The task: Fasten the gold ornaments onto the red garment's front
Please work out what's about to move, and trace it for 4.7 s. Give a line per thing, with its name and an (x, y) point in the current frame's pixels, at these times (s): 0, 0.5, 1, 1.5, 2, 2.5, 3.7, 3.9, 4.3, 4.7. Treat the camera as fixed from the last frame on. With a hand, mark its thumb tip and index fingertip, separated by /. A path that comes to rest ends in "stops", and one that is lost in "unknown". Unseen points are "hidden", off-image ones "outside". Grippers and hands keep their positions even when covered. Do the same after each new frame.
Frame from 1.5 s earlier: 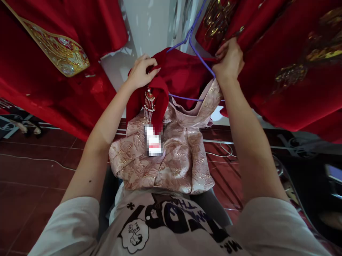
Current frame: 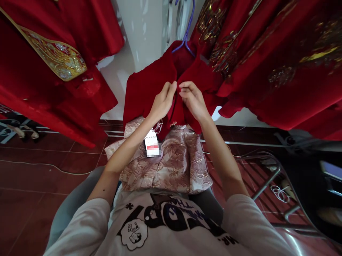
gold tassel ornament: (158, 126) (158, 126) (158, 126) (158, 126) (158, 126) hidden (157, 118) stops
left hand: (175, 84)/(175, 93) (174, 96)/(170, 93) (177, 101)/(174, 103) (173, 103)/(173, 105) (177, 104)/(178, 104) (165, 104)/(170, 108) (157, 111)/(159, 106) (158, 110)/(159, 106) (156, 109)/(158, 108) (155, 109)/(157, 109)
right hand: (173, 91)/(174, 85) (173, 98)/(174, 91) (176, 98)/(176, 92) (173, 101)/(176, 94) (173, 98)/(176, 87) (182, 117)/(183, 103) (159, 111)/(163, 105) (162, 108)/(164, 104) (160, 108)/(162, 106) (160, 108)/(161, 106)

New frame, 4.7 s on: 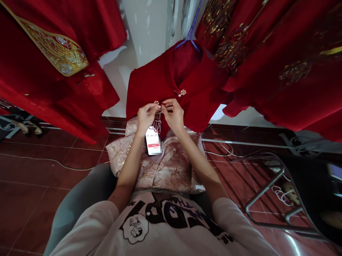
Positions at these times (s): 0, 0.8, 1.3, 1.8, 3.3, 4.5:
gold tassel ornament: (159, 115) (155, 110) stops
left hand: (157, 106)/(160, 106) (171, 125)/(164, 121) (166, 122)/(158, 126) (174, 124)/(166, 116) (166, 119)/(160, 114) (175, 123)/(170, 128)
right hand: (163, 105)/(163, 104) (180, 122)/(181, 124) (178, 125)/(183, 129) (176, 123)/(177, 117) (189, 111)/(186, 115) (175, 116)/(173, 113)

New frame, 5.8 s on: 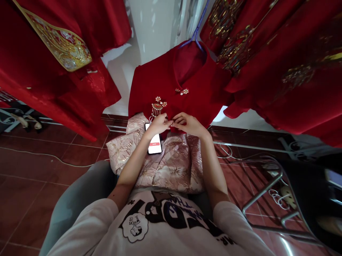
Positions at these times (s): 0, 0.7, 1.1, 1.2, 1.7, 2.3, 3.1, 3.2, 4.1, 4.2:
left hand: (175, 121)/(168, 121) (165, 117)/(164, 108) (164, 118)/(161, 108) (162, 116)/(160, 107) (171, 122)/(165, 113) (166, 117)/(162, 106) (170, 117)/(171, 102) (169, 114)/(168, 102) (172, 118)/(170, 116) (172, 122)/(169, 117)
right hand: (172, 124)/(173, 121) (174, 121)/(180, 120) (173, 121)/(180, 120) (173, 121)/(180, 120) (173, 121)/(180, 119) (175, 121)/(180, 119) (177, 121)/(183, 119) (180, 121)/(186, 118) (185, 119)/(190, 116) (185, 119)/(191, 117)

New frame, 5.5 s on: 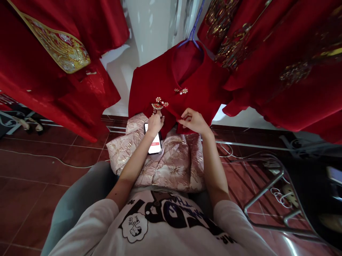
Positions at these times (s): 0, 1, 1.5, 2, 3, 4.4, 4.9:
left hand: (162, 119)/(161, 116) (168, 120)/(168, 120) (170, 118)/(168, 118) (168, 119)/(168, 118) (167, 121)/(168, 121) (169, 122)/(171, 121) (154, 115)/(155, 111)
right hand: (177, 121)/(184, 119) (166, 117)/(170, 115) (169, 118)/(171, 115) (169, 118)/(171, 116) (167, 119)/(170, 116) (172, 116)/(173, 116) (182, 111)/(186, 107)

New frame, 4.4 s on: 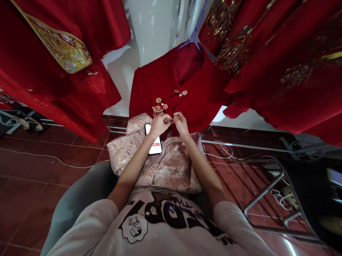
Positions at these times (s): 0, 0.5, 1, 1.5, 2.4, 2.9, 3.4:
left hand: (170, 123)/(172, 122) (155, 115)/(156, 111) (167, 125)/(167, 123) (168, 124)/(169, 125) (173, 118)/(170, 120) (177, 116)/(169, 117) (162, 98)/(167, 105)
right hand: (173, 117)/(174, 117) (183, 112)/(186, 108) (170, 123)/(173, 117) (170, 123)/(172, 119) (170, 118)/(175, 114) (172, 120)/(176, 115) (177, 125)/(177, 121)

